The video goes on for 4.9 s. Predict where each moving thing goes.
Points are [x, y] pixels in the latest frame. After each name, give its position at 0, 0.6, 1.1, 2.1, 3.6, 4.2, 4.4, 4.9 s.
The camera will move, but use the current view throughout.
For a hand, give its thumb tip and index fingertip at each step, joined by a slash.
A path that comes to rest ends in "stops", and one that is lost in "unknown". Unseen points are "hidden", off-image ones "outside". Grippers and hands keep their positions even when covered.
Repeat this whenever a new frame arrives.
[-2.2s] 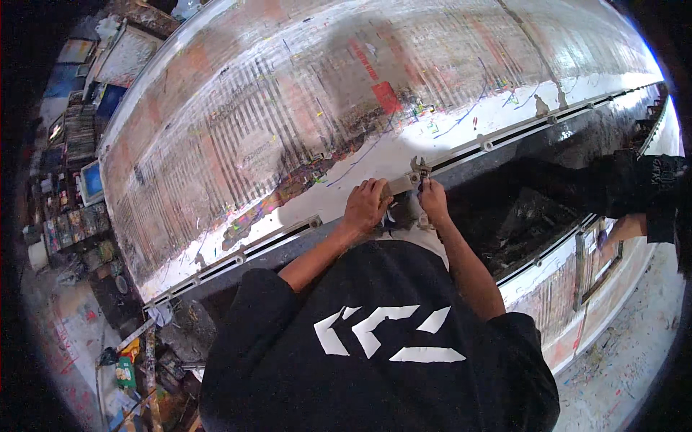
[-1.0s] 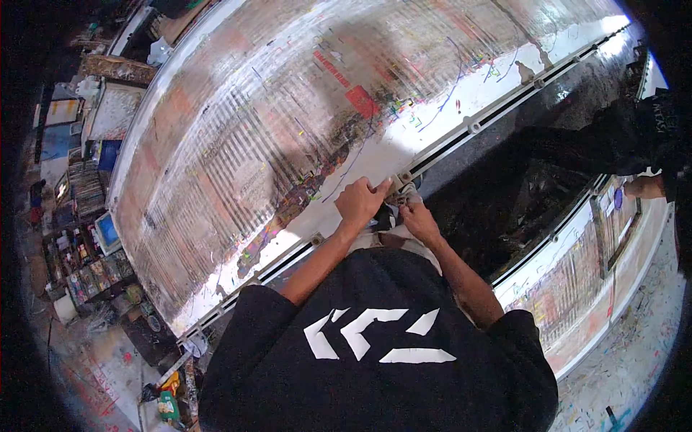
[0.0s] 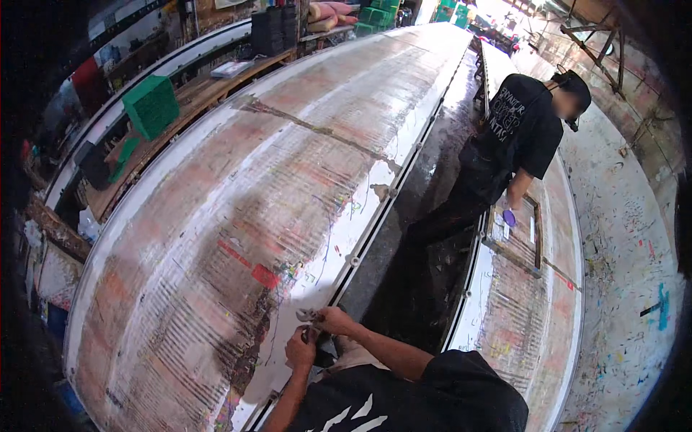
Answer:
adjustable wrench: [313, 316] [316, 317] [317, 320] [333, 311] [342, 324] [382, 250] [382, 233] [367, 247]
flat pale spacer strip: hidden hidden hidden [291, 365] [301, 339] [333, 302] [338, 297] [339, 296]
metal rail stop bolt: [355, 261] [355, 261] [355, 261] [355, 261] [355, 261] [355, 261] [371, 224] [361, 251]
left hand: [315, 329]/[308, 327] [313, 330]/[309, 327] [313, 333]/[309, 329] [316, 327]/[307, 327] [314, 332]/[302, 334] [359, 271]/[349, 263] [365, 270]/[354, 259] [365, 268]/[353, 258]
right hand: [316, 322]/[318, 315] [315, 326]/[319, 315] [316, 326]/[319, 315] [329, 315]/[342, 302] [342, 322]/[353, 319] [377, 253]/[382, 257] [375, 238]/[382, 231] [363, 251]/[371, 247]

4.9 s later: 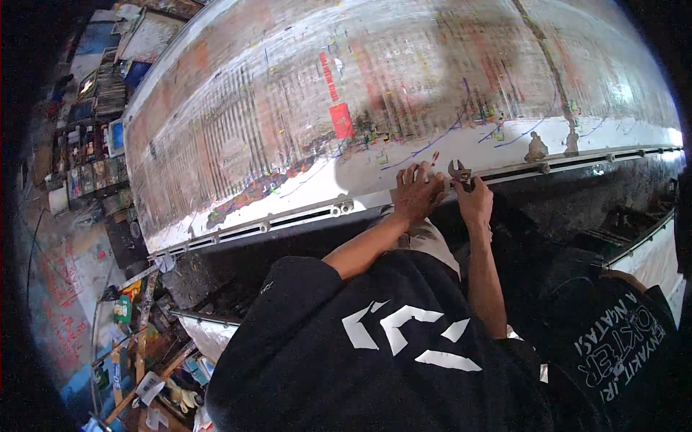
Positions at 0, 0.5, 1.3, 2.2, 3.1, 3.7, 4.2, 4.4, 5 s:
adjustable wrench: [464, 179] [458, 186] [475, 176] [464, 190] [427, 202] [494, 200] [550, 179] [573, 179] [556, 170]
flat pale spacer strip: [394, 195] [395, 196] [396, 197] [385, 203] [417, 185] [440, 172] [513, 162] [523, 170] [486, 188]
metal rail stop bolt: [543, 167] [543, 167] [543, 167] [543, 167] [543, 167] [543, 167] [543, 167] [587, 163] [550, 158]
left hand: [442, 195]/[441, 175] [441, 195]/[440, 177] [439, 194]/[439, 175] [433, 198]/[434, 178] [425, 196]/[428, 179] [442, 181]/[438, 159] [522, 171]/[516, 152] [530, 176]/[526, 159] [527, 183]/[527, 164]
right hand: [456, 181]/[468, 183] [455, 187]/[461, 181] [465, 181]/[469, 179] [459, 190]/[463, 189] [437, 191]/[427, 198] [512, 181]/[497, 187] [556, 174]/[546, 183] [568, 164]/[568, 176] [551, 166]/[556, 175]

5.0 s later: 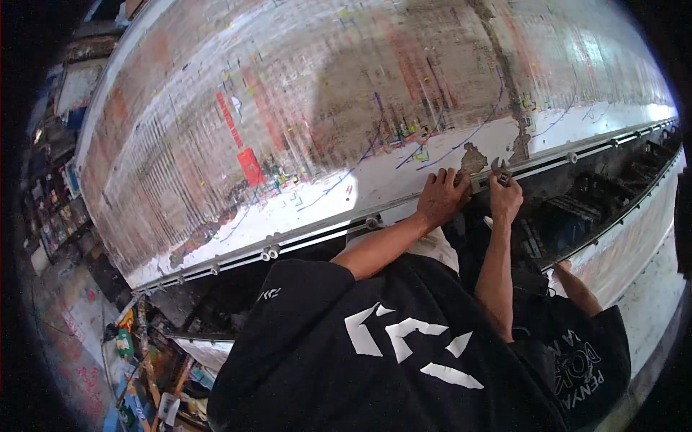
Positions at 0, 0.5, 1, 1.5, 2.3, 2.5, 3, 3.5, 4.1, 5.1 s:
adjustable wrench: [502, 176] [499, 186] [496, 191] [493, 187] [494, 184] [492, 197] [488, 188] [477, 200] [485, 194] [562, 155]
flat pale spacer strip: [416, 206] [414, 206] [415, 206] [413, 205] [426, 125] [403, 121] [470, 179] [478, 184] [467, 165] [505, 173]
metal rail stop bolt: [487, 180] [475, 185] [476, 185] [477, 185] [486, 187] [489, 189] [490, 188] [479, 194] [486, 188] [482, 186]
left hand: [465, 196]/[464, 176] [465, 199]/[466, 179] [466, 200]/[466, 179] [465, 196]/[466, 177] [446, 132]/[428, 119] [420, 123]/[400, 114] [472, 198]/[473, 175] [472, 192]/[474, 182] [469, 176]/[463, 165] [542, 170]/[538, 153]
right hand: [495, 173]/[503, 179] [486, 180]/[494, 181] [488, 185]/[494, 186] [488, 182]/[495, 190] [505, 174]/[505, 181] [492, 193]/[495, 194] [489, 194]/[487, 188] [476, 197]/[474, 208] [492, 194]/[487, 205] [558, 157]/[562, 157]

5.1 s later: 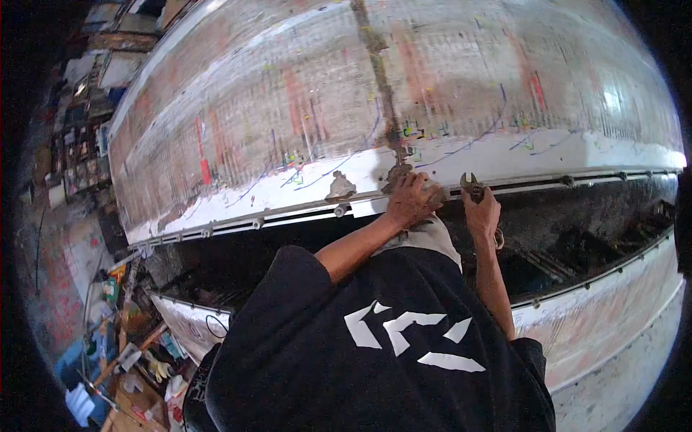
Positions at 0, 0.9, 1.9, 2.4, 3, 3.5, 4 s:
adjustable wrench: [474, 190] [460, 190] [457, 191] [464, 195] [457, 186] [453, 202] [457, 207]
flat pale spacer strip: [387, 203] [383, 200] [380, 200] [380, 202] [380, 202] [379, 204] [432, 172]
left hand: [439, 205]/[437, 186] [435, 204]/[434, 184] [431, 202]/[433, 184] [435, 204]/[432, 184] [432, 204]/[431, 185] [435, 204]/[432, 186] [444, 192]/[437, 170]
right hand: [463, 191]/[477, 193] [454, 195]/[464, 187] [451, 194]/[456, 191] [467, 190]/[472, 191] [459, 188]/[464, 185] [454, 202]/[450, 212] [457, 204]/[448, 209]

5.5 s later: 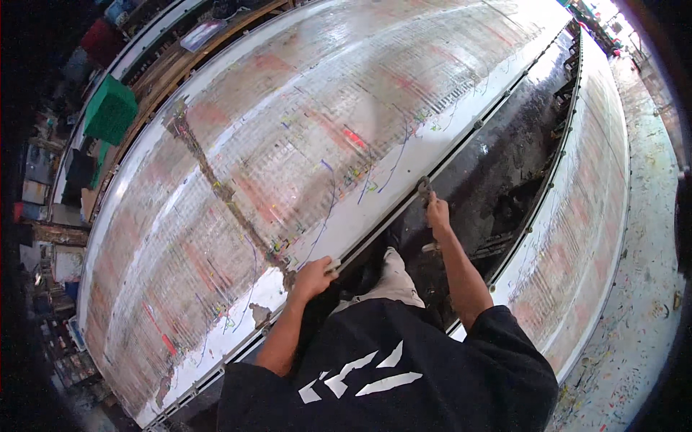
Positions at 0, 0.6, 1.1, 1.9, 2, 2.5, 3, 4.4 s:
adjustable wrench: [427, 192] [417, 182] [420, 176] [426, 184] [420, 189] [417, 189] [413, 188] [419, 192]
flat pale spacer strip: [330, 266] [362, 238] [359, 246] [351, 249] stops
metal rail stop bolt: [424, 181] [420, 186] [417, 189] [416, 189] [413, 192] [409, 194] [406, 198] [403, 201]
left hand: [337, 274]/[328, 268] [399, 212]/[386, 204] [394, 219]/[381, 208] stops
right hand: [427, 190]/[422, 207] [415, 188]/[423, 179] [418, 184]/[423, 178] [421, 182]/[417, 190] [421, 182]/[416, 189] [418, 186]/[412, 191] [415, 189]/[414, 193] [417, 188]/[411, 200]

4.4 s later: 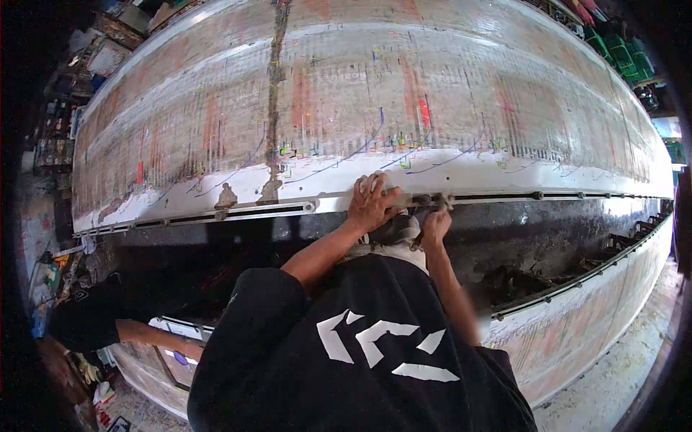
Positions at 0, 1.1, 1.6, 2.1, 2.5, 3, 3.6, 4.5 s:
adjustable wrench: [444, 205] [430, 201] [437, 206] [431, 201] [428, 209] [415, 215] [410, 208] [520, 192]
flat pale spacer strip: [349, 202] [353, 202] [351, 202] [352, 204] [349, 206] [351, 204] [344, 200] [443, 195]
left hand: [401, 211]/[398, 189] [401, 210]/[398, 188] [402, 210]/[398, 189] [400, 209]/[397, 190] [398, 212]/[395, 191] [401, 210]/[397, 188] [389, 207]/[387, 189] [477, 205]/[477, 189]
right hand: [446, 201]/[432, 206] [432, 201]/[421, 214] [441, 204]/[439, 217] [429, 201]/[433, 208] [423, 207]/[423, 215] [417, 214]/[409, 228] [410, 208]/[397, 216] [519, 196]/[525, 197]

